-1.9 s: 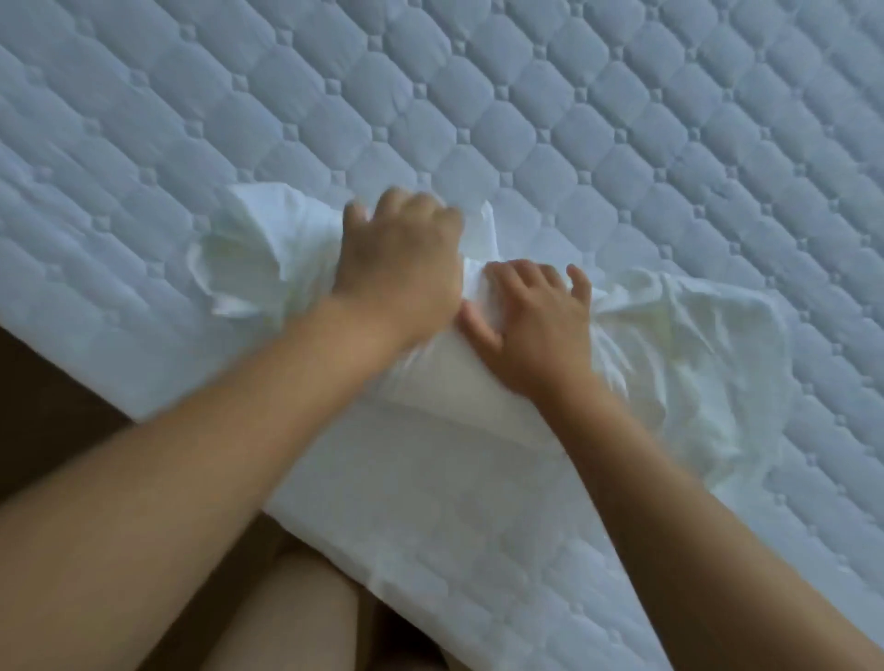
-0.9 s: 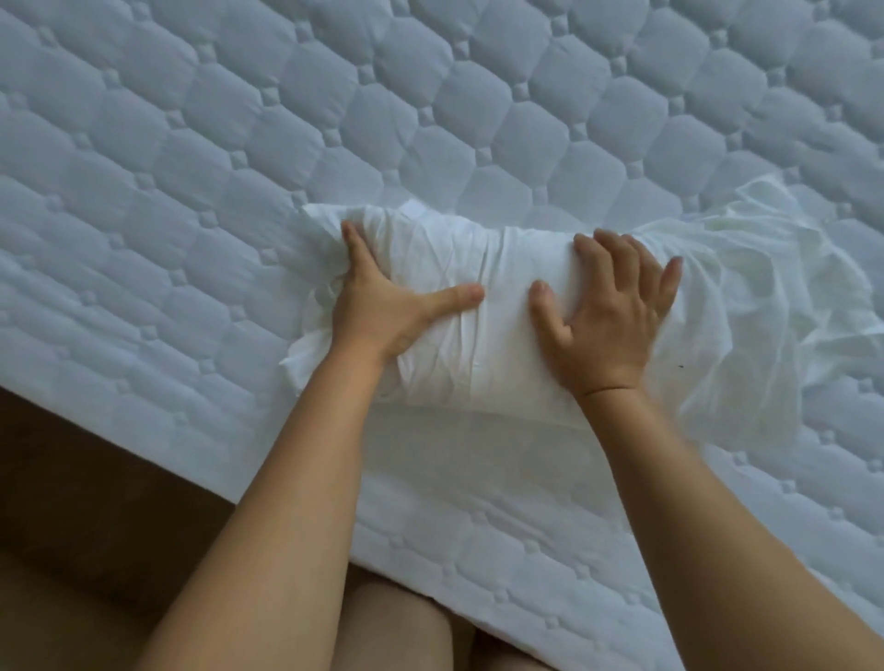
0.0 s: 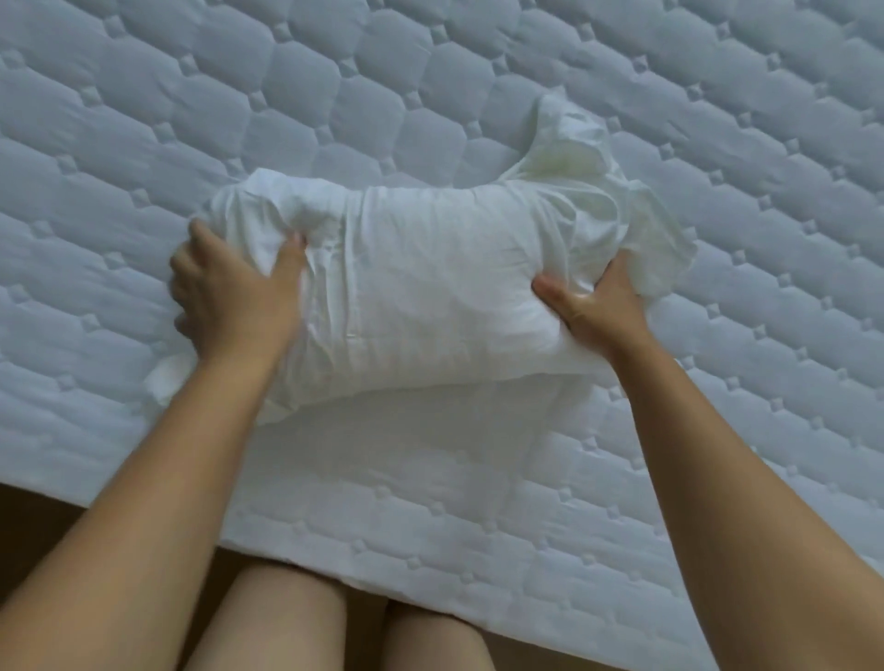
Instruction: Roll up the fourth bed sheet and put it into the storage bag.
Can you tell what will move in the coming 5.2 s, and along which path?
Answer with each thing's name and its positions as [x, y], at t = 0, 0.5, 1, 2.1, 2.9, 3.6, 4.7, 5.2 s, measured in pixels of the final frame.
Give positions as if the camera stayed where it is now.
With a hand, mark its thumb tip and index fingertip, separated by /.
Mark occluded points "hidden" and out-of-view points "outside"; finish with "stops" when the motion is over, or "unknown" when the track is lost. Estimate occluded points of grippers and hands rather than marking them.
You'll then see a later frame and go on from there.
white bed sheet: [435, 284] [385, 276] [395, 284] [382, 277] [410, 300] outside outside outside
left hand: [311, 235]/[204, 225] [312, 226]/[234, 221] [342, 246]/[233, 224] [300, 243]/[250, 233] [306, 238]/[332, 243] outside outside outside
right hand: [526, 277]/[593, 238] [478, 236]/[461, 241] [474, 247]/[551, 227] [443, 276]/[526, 233] [511, 275]/[513, 283] outside outside outside

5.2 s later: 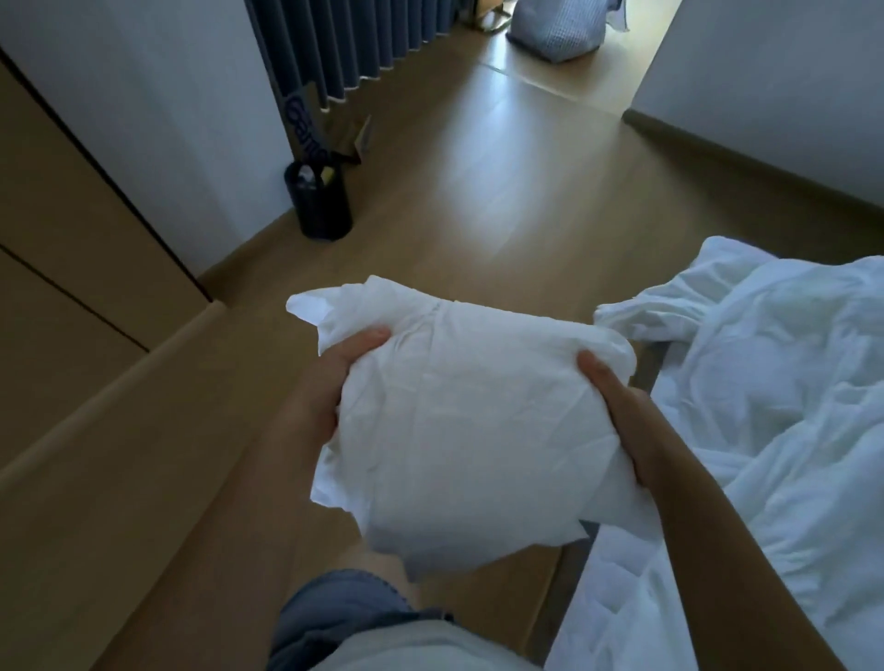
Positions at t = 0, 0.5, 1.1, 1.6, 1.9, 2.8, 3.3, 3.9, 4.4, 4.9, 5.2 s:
white bed sheet: [472, 422] [517, 188] [521, 37] outside outside outside outside outside outside outside outside
houndstooth storage bag: [559, 25] [559, 25] [559, 25] [559, 25] [559, 25] [559, 25] [559, 25] [559, 25] [559, 25] [561, 38] [563, 50]
left hand: [390, 324]/[389, 338] [480, 100]/[471, 124] outside/[477, 18] outside outside outside outside outside outside outside [551, 8]/[542, 16]
right hand: [589, 345]/[580, 369] [603, 137]/[602, 183] outside/[559, 46] outside outside outside outside outside outside outside outside

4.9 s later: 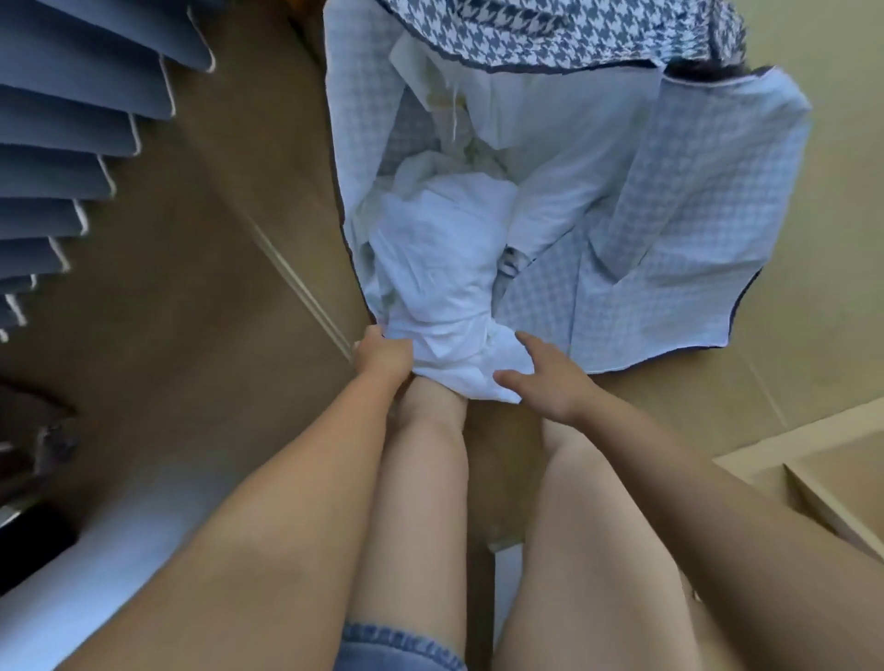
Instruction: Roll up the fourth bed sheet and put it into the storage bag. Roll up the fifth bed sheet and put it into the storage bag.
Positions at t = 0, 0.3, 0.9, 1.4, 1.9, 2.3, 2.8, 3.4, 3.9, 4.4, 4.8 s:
white bed sheet: [442, 277] [421, 264] [418, 280] [429, 209] [444, 268] [444, 268] [444, 268] hidden hidden hidden hidden
houndstooth storage bag: [566, 194] [547, 231] [526, 248] [463, 145] [453, 127] [516, 197] outside outside hidden hidden hidden
left hand: [401, 340]/[392, 336] [381, 329]/[358, 328] [386, 318]/[390, 333] [338, 273]/[347, 291] [317, 300]/[314, 328] [367, 367]/[383, 404] outside outside outside outside outside
right hand: [492, 368]/[513, 326] [414, 347]/[433, 301] [397, 365]/[385, 291] [406, 242]/[406, 214] [427, 346]/[432, 351] [471, 436]/[467, 450] outside/[305, 670] outside outside outside outside

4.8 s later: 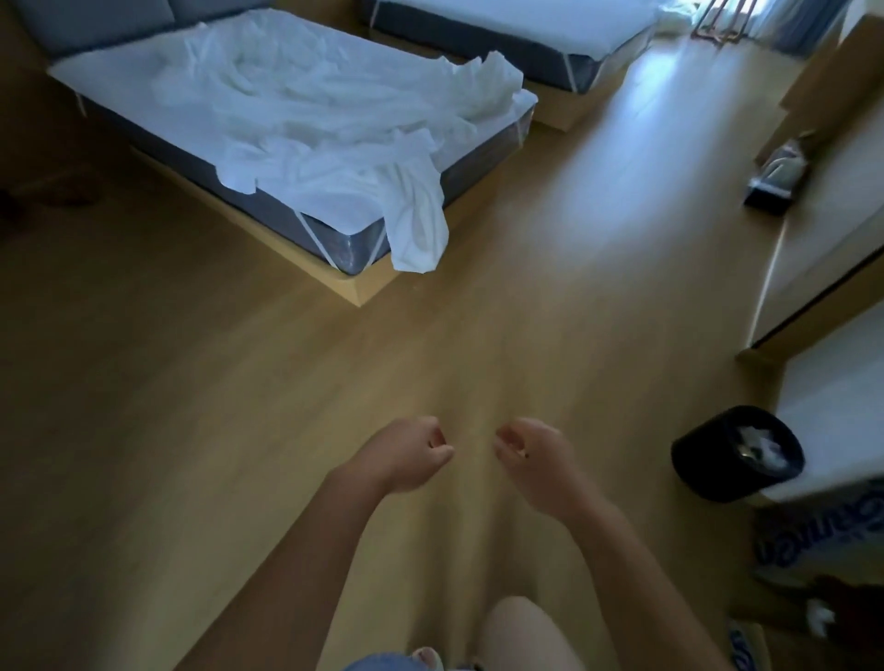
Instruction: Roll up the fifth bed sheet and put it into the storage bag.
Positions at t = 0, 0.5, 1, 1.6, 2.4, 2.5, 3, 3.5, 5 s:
white bed sheet: [338, 118] [338, 118] [338, 118] [338, 118] [340, 113] [336, 108] [323, 65] [330, 54] [327, 55]
left hand: [449, 443]/[441, 443] [452, 252]/[447, 261] [403, 182]/[398, 193] [355, 144]/[353, 153] [305, 129]/[304, 135] [287, 106]/[296, 110] [300, 49]/[283, 1] [310, 39]/[308, 38] [299, 42]/[302, 29]
right hand: [494, 438]/[494, 442] [486, 245]/[487, 251] [437, 172]/[440, 180] [380, 136]/[383, 144] [305, 92]/[301, 90] [299, 81]/[308, 82] [298, 35]/[295, 40] [293, 27]/outside [306, 26]/[301, 38]

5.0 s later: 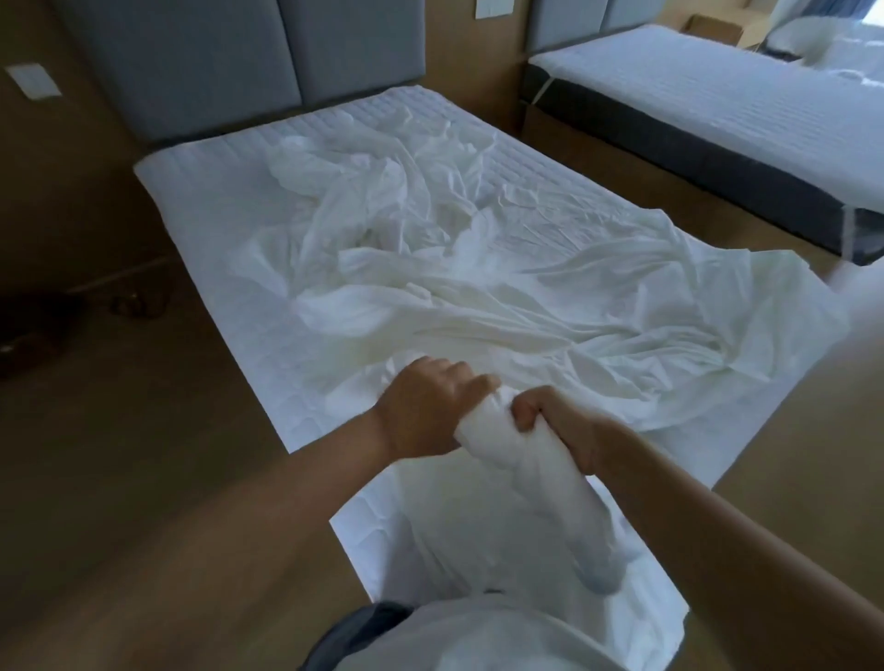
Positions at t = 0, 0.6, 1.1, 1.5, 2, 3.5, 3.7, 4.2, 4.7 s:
white bed sheet: [511, 325] [507, 331] [506, 334] [502, 341] [497, 348] [485, 366] [503, 373] [495, 370] [466, 380]
left hand: [477, 423]/[492, 380] [458, 459]/[518, 387] [459, 459]/[459, 425] [440, 452]/[448, 406] [427, 497]/[466, 383] [416, 489]/[424, 457] [470, 475]/[476, 451] [448, 484]/[443, 473] [386, 477]/[416, 432]
right hand: [513, 433]/[490, 447] [490, 456]/[485, 448] [448, 439]/[460, 382] [456, 453]/[479, 411] [455, 475]/[449, 451] [541, 334]/[544, 332] [596, 365]/[601, 372] [463, 529]/[460, 438] [431, 497]/[423, 487]

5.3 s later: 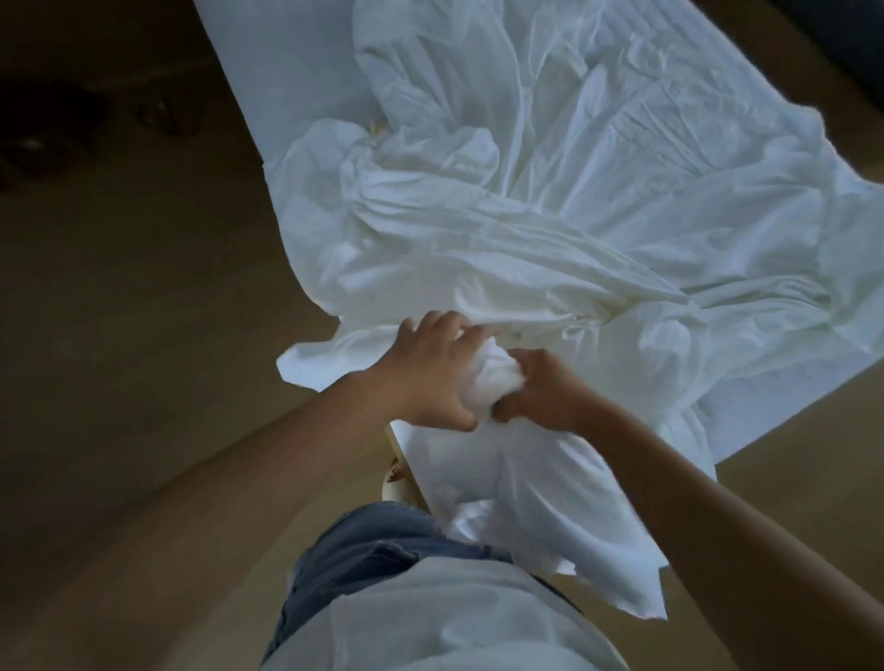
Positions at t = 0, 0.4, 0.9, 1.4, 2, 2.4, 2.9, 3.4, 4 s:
white bed sheet: [552, 270] [595, 300] [598, 309] [572, 315] [519, 273] [610, 259] [630, 305] [575, 359] [587, 373]
left hand: [468, 419]/[486, 334] [524, 436]/[519, 400] [499, 487]/[532, 398] [508, 495]/[514, 451] [481, 400]/[499, 373] [553, 402]/[569, 368] [566, 425]/[549, 392] [462, 528]/[489, 396] [470, 503]/[468, 488]
right hand: [491, 417]/[485, 384] [539, 478]/[537, 350] [534, 470]/[530, 437] [515, 424]/[502, 383] [482, 328]/[485, 322] unknown

